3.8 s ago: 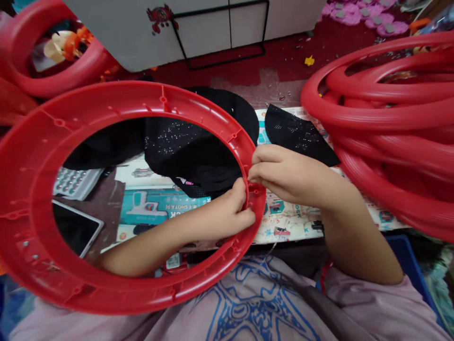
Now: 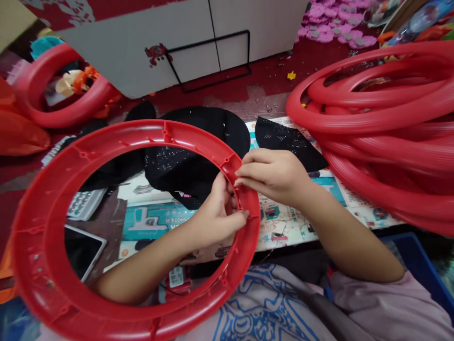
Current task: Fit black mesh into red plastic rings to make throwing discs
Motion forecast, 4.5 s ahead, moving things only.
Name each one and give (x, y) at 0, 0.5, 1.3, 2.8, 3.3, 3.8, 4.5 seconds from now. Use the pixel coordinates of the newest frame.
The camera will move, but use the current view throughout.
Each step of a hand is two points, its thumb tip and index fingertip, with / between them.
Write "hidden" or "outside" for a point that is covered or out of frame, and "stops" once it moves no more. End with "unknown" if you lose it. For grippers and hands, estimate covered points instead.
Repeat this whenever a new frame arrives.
red plastic ring: (135, 231) (145, 228) (147, 229) (126, 227) (136, 229) (154, 240) (153, 233)
left hand: (253, 213)/(245, 170) (248, 223)/(251, 178) (255, 231)/(256, 183) (246, 225)/(247, 194) (251, 228)/(253, 193) (250, 215)/(246, 184) (253, 239)/(259, 201)
right hand: (239, 178)/(239, 178) (245, 174)/(239, 179) (248, 174)/(243, 182) (242, 192)/(246, 195) (243, 188)/(246, 192) (242, 191)/(247, 193) (247, 197)/(252, 200)

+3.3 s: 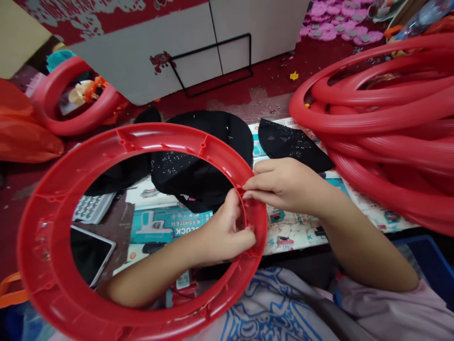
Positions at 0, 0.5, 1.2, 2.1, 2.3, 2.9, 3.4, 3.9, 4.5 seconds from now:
red plastic ring: (143, 234) (160, 244) (159, 238) (150, 233) (149, 230) (154, 236) (151, 237) (148, 234) (151, 239)
left hand: (256, 232)/(258, 196) (255, 219)/(250, 188) (258, 243)/(263, 204) (250, 213)/(247, 186) (250, 220)/(252, 187) (254, 208)/(245, 175) (250, 224)/(252, 186) (256, 231)/(257, 199) (264, 225)/(259, 195)
right hand: (247, 192)/(250, 196) (246, 195)/(251, 196) (251, 200)/(256, 203) (248, 191)/(245, 190) (251, 188)/(247, 192) (246, 190)/(246, 195) (251, 191)/(250, 197) (253, 192)/(252, 199) (253, 198)/(255, 202)

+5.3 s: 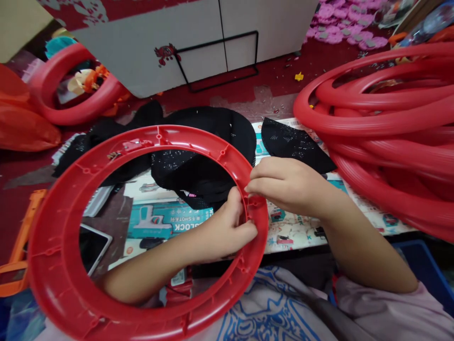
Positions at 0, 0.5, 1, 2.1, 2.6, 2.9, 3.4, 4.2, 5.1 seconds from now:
red plastic ring: (148, 234) (140, 235) (146, 234) (163, 244) (147, 234) (152, 232) (153, 221) (141, 229) (159, 239)
left hand: (254, 223)/(255, 198) (264, 216)/(258, 181) (252, 210)/(251, 185) (260, 203)/(255, 187) (247, 221)/(253, 199) (252, 224)/(258, 200) (253, 220)/(258, 194) (255, 230)/(262, 206) (262, 234)/(270, 205)
right hand: (254, 187)/(251, 193) (252, 189)/(253, 197) (248, 181)/(251, 181) (248, 185)/(251, 188) (249, 183)/(253, 184) (249, 189)/(251, 186) (249, 186)/(254, 186) (251, 189)/(251, 189) (250, 191)/(263, 189)

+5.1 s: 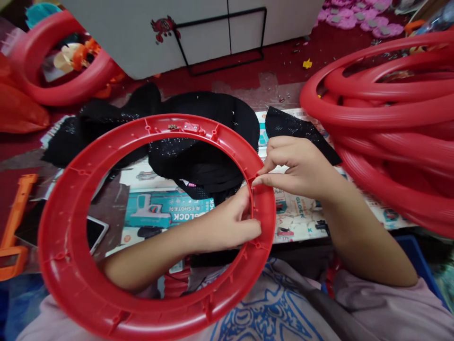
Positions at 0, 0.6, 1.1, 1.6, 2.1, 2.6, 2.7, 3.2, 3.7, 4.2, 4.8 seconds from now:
red plastic ring: (157, 227) (160, 226) (159, 216) (161, 212) (168, 230) (156, 232) (157, 233) (155, 234) stops
left hand: (264, 225)/(272, 196) (263, 226)/(271, 197) (261, 231)/(271, 209) (262, 232)/(269, 211) (263, 238)/(273, 205) (258, 219)/(268, 194) (258, 220)/(266, 197) (257, 218)/(264, 199) stops
right hand: (253, 181)/(266, 180) (254, 181)/(266, 183) (261, 188)/(277, 189) (264, 192)/(283, 189) (259, 194)/(278, 192) (263, 187)/(255, 190) (263, 184)/(255, 189) (260, 184)/(255, 186) (263, 182)/(261, 187) (257, 187)/(252, 191) (259, 189)/(258, 194)

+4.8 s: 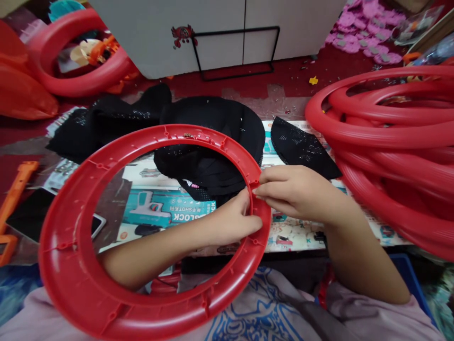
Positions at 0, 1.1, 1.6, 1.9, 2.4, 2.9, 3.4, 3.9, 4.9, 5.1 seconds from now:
red plastic ring: (155, 232) (154, 224) (156, 218) (154, 215) (151, 211) (153, 229) (152, 211) (153, 214) (156, 223) (149, 218)
left hand: (257, 223)/(265, 206) (258, 229)/(268, 207) (262, 235)/(275, 215) (259, 237)/(271, 219) (263, 247)/(274, 226) (259, 195)/(252, 182) (257, 215)/(260, 199) (264, 218)/(266, 194) (262, 218)/(259, 188) (264, 213)/(261, 181)
right hand: (263, 196)/(261, 200) (260, 189)/(257, 192) (265, 176)/(262, 181) (267, 174)/(260, 181) (262, 182)/(264, 188) (253, 185)/(257, 187) (265, 182)/(258, 189) (262, 183)/(261, 191) (261, 182)/(261, 189) (260, 182)/(264, 188)

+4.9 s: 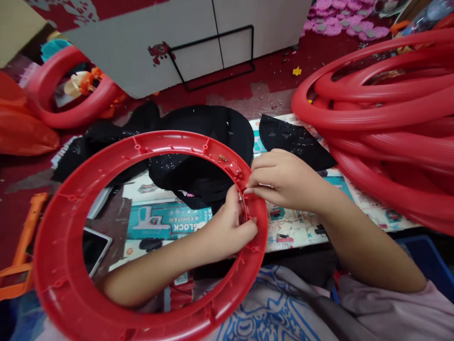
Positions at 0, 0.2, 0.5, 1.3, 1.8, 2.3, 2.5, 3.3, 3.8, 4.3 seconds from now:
red plastic ring: (150, 239) (143, 235) (173, 253) (153, 246) (131, 227) (140, 236) (144, 220) (155, 226) (153, 241) (150, 242)
left hand: (257, 220)/(252, 190) (258, 215)/(252, 182) (260, 205)/(258, 189) (247, 207)/(244, 189) (254, 221)/(255, 194) (254, 225)/(257, 198) (255, 224)/(257, 194) (252, 216)/(254, 201) (252, 222)/(256, 199) (252, 223)/(256, 195)
right hand: (249, 185)/(252, 191) (248, 184)/(255, 189) (250, 182)/(262, 190) (241, 194)/(242, 196) (246, 192)/(252, 196) (247, 188)/(244, 193) (247, 186)/(245, 192) (249, 201)/(246, 206) (248, 198)/(244, 203) (243, 190)/(240, 190)

